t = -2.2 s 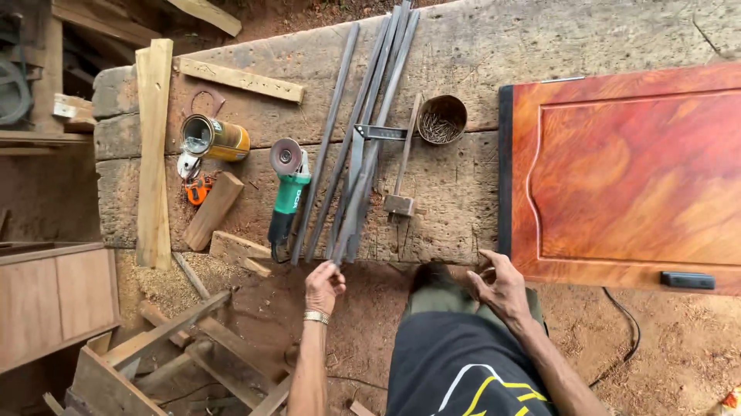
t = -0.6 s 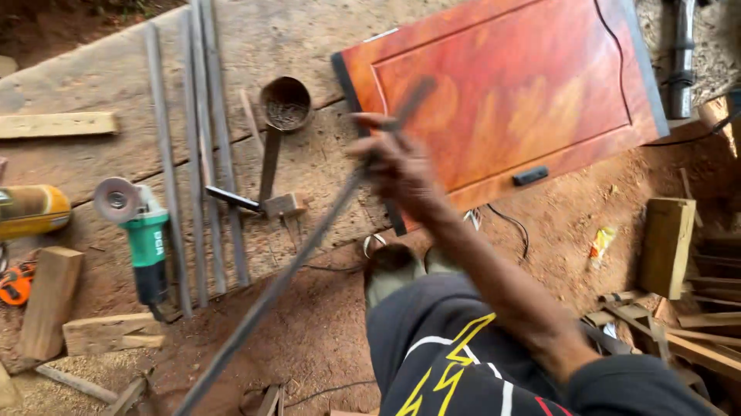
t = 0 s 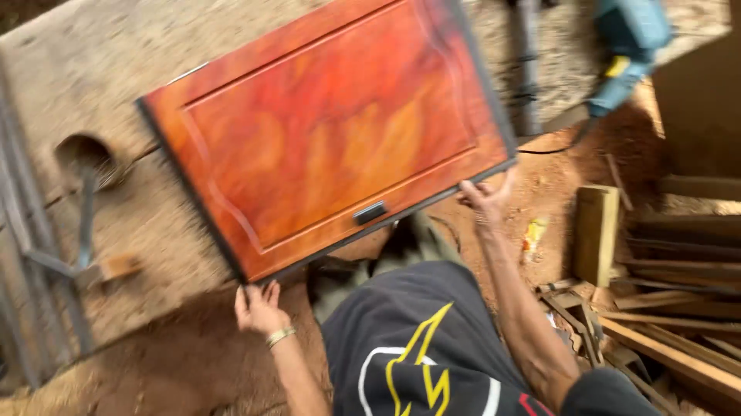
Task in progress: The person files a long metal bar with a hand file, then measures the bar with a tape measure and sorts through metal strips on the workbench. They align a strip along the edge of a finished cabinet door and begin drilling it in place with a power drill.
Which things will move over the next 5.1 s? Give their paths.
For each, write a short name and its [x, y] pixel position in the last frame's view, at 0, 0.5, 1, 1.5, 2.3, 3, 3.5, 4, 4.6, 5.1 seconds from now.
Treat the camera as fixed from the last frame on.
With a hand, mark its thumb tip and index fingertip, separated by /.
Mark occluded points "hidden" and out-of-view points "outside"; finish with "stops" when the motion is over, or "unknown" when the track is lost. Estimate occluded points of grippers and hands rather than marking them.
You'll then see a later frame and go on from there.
long grey strip: [382, 225] [390, 227] [388, 220] [396, 217] [391, 218] [397, 218] [235, 214] [132, 207] [162, 212] [162, 212]
left hand: [249, 284]/[243, 279] [249, 291]/[243, 287] [250, 288]/[244, 284] [258, 295]/[249, 295] [256, 297]/[241, 301] [238, 310]/[226, 314] [153, 385]/[160, 380] [132, 387]/[135, 389] outside outside
right hand: [466, 183]/[515, 164] [488, 179]/[531, 161] [491, 165]/[517, 150] [484, 163]/[513, 147] [485, 165]/[509, 145] [491, 165]/[509, 152] [248, 145]/[262, 120] [139, 268]/[158, 256] [223, 247]/[238, 245] [118, 360]/[116, 338]

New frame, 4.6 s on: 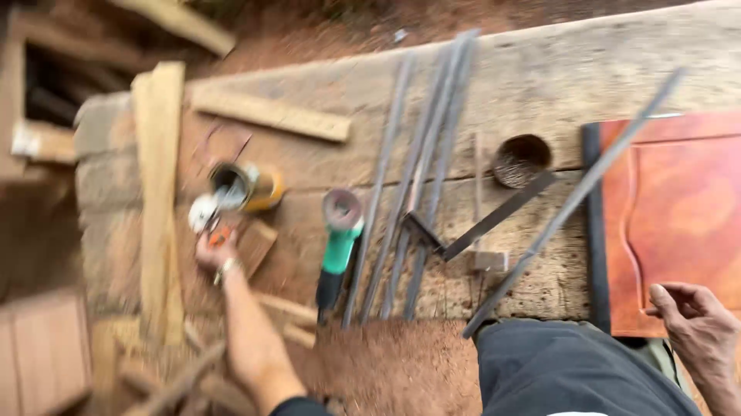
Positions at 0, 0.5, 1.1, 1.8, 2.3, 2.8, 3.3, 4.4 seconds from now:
long grey strip: [575, 200] [575, 200] [575, 200] [575, 200] [575, 200] [575, 200] [626, 200] [463, 183]
long grey strip: [406, 183] [406, 183] [406, 183] [406, 183] [406, 183] [406, 183] [406, 183] [441, 179]
long grey strip: [423, 176] [423, 176] [423, 176] [423, 176] [423, 176] [423, 176] [423, 176] [453, 181]
orange tape measure: [218, 235] [245, 289] [709, 401] [596, 368] [574, 343] [592, 403] hidden [288, 262]
left hand: [230, 223]/[212, 222] [219, 301]/[230, 275] outside/[682, 373] [574, 359]/[562, 347] [565, 337]/[561, 332] [599, 400]/[589, 386] [428, 315]/[424, 314] [398, 319]/[389, 310]
right hand: [655, 285]/[660, 290] [534, 315]/[539, 295] [650, 384]/[639, 375] outside unknown

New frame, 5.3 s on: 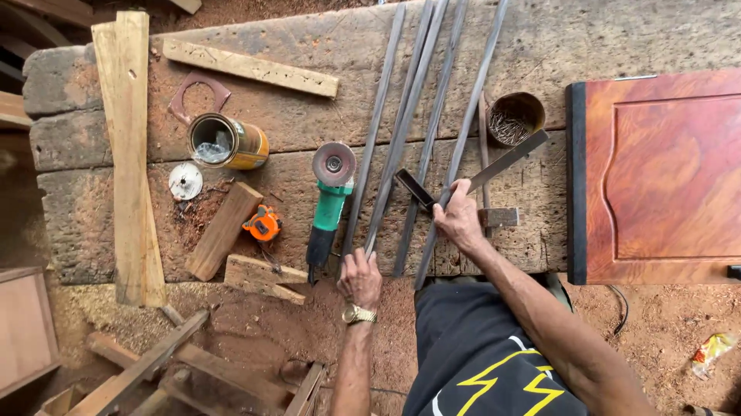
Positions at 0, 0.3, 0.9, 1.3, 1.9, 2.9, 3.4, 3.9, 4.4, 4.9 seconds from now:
long grey strip: [464, 133] [456, 141] [482, 117] [482, 117] [482, 117] [482, 117] [482, 117] [482, 117] [436, 83] [423, 108]
long grey strip: [397, 129] [381, 144] [391, 143] [470, 142] outside outside [724, 257] [590, 195] [412, 89] [405, 112]
long grey strip: [404, 129] [391, 143] [420, 123] [420, 123] [420, 123] [420, 123] [420, 123] [420, 123] [420, 123] [355, 126]
left hand: [373, 253]/[362, 256] [374, 271]/[356, 268] [362, 282]/[357, 282] [367, 309]/[368, 306] [537, 262]/[528, 254] [556, 255]/[543, 244] [547, 255]/[537, 247] [427, 315]/[409, 311] [410, 216]/[391, 213] [373, 243]/[354, 236]
right hand: [441, 202]/[454, 189] [447, 190]/[456, 177] [383, 233]/[389, 217] [456, 158]/[451, 161] outside outside unknown

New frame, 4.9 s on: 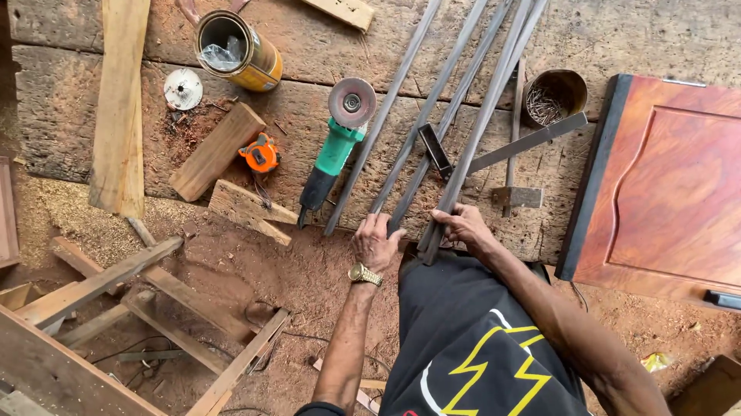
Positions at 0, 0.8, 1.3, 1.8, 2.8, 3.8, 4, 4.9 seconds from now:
long grey strip: [484, 116] [503, 122] [501, 118] [530, 126] [386, 136] [412, 133] [414, 133] [419, 105]
long grey strip: [386, 110] [386, 110] [386, 110] [405, 103] [379, 136] [402, 132] [404, 132] [409, 103]
long grey strip: [478, 118] [499, 129] [499, 126] [541, 129] [406, 136] [425, 136] [426, 136] [433, 108]
long grey strip: [424, 116] [454, 106] [454, 102] [453, 107] [453, 107] [446, 144] [447, 147] [457, 122]
long grey strip: [452, 106] [472, 102] [472, 96] [473, 118] stops
left hand: [404, 230]/[387, 218] [400, 220]/[391, 212] [399, 219]/[392, 206] [417, 211]/[383, 191] [359, 251]/[363, 244] [387, 250]/[396, 255] [391, 252]/[395, 254] [401, 245]/[402, 246]
right hand: [436, 213]/[438, 216] [446, 216]/[447, 214] [450, 214]/[448, 213] [492, 205]/[481, 213] [366, 216]/[379, 226] [419, 216]/[432, 212] [414, 217]/[435, 213] [416, 224]/[433, 210]

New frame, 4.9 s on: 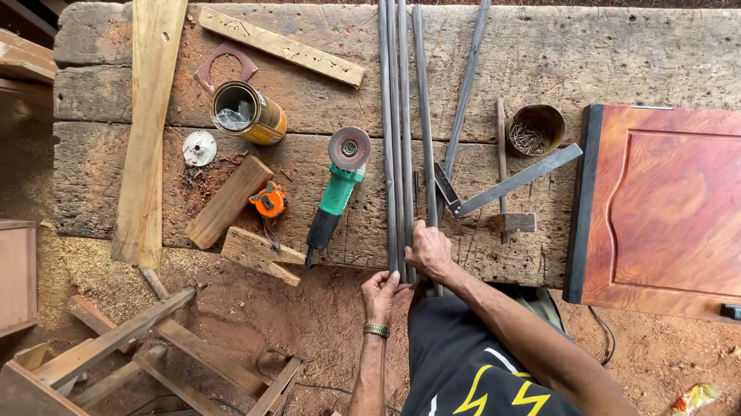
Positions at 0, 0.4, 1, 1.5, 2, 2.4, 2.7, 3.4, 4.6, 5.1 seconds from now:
long grey strip: [396, 139] [400, 142] [400, 145] [396, 132] [392, 162] [389, 162] [395, 151] [402, 139] [401, 125] [401, 125]
long grey strip: [387, 139] [391, 142] [392, 146] [387, 132] [383, 162] [379, 162] [387, 151] [391, 138] [392, 124] [392, 124]
long grey strip: [406, 139] [409, 142] [409, 145] [406, 132] [401, 162] [397, 162] [404, 151] [410, 139] [409, 125] [409, 125]
long grey strip: [427, 148] [431, 150] [431, 153] [425, 136] [419, 164] [409, 163] [416, 150] [419, 139] [417, 124] [417, 124]
long grey strip: [460, 116] [460, 116] [460, 116] [460, 116] [460, 116] [460, 116] [460, 116] [460, 116] [444, 139] [422, 142]
left hand: [396, 271]/[397, 272] [396, 274]/[394, 276] [389, 273]/[391, 269] [413, 267]/[383, 258] [402, 274]/[377, 265] [397, 287]/[399, 283] [400, 288]/[401, 289] [408, 280]/[397, 274] [420, 283]/[417, 278] [421, 283]/[417, 279]
right hand: [406, 248]/[421, 233] [411, 248]/[423, 230] [410, 242]/[424, 225] [420, 235]/[444, 217] [413, 229]/[423, 219] [401, 227]/[416, 211] [405, 233]/[422, 219] [408, 232]/[423, 216] [428, 236]/[434, 218] [423, 235]/[429, 222]

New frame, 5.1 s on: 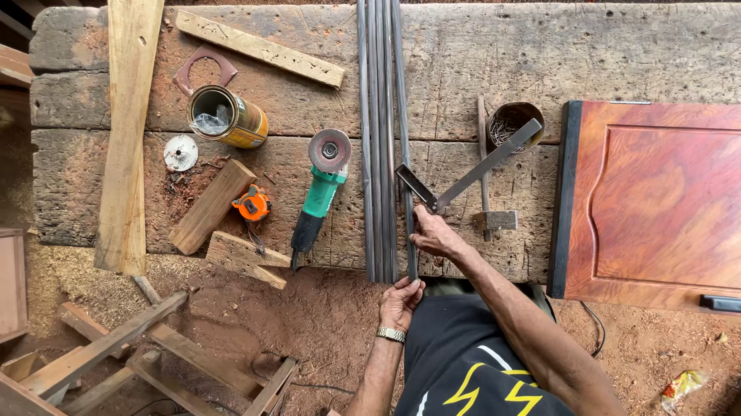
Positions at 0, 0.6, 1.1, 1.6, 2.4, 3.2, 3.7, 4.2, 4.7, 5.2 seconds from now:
long grey strip: [404, 139] [397, 136] [398, 132] [398, 154] outside outside outside outside outside outside
left hand: [414, 281]/[409, 278] [396, 271]/[403, 273] [396, 277]/[399, 276] [393, 280]/[396, 276] [540, 335]/[544, 319] [579, 297]/[574, 288] [553, 277]/[540, 271] [554, 270]/[538, 263] stops
right hand: [412, 234]/[417, 220] [401, 233]/[407, 224] [401, 227]/[401, 213] [411, 211]/[386, 228] [682, 330]/[702, 310] outside outside outside outside outside

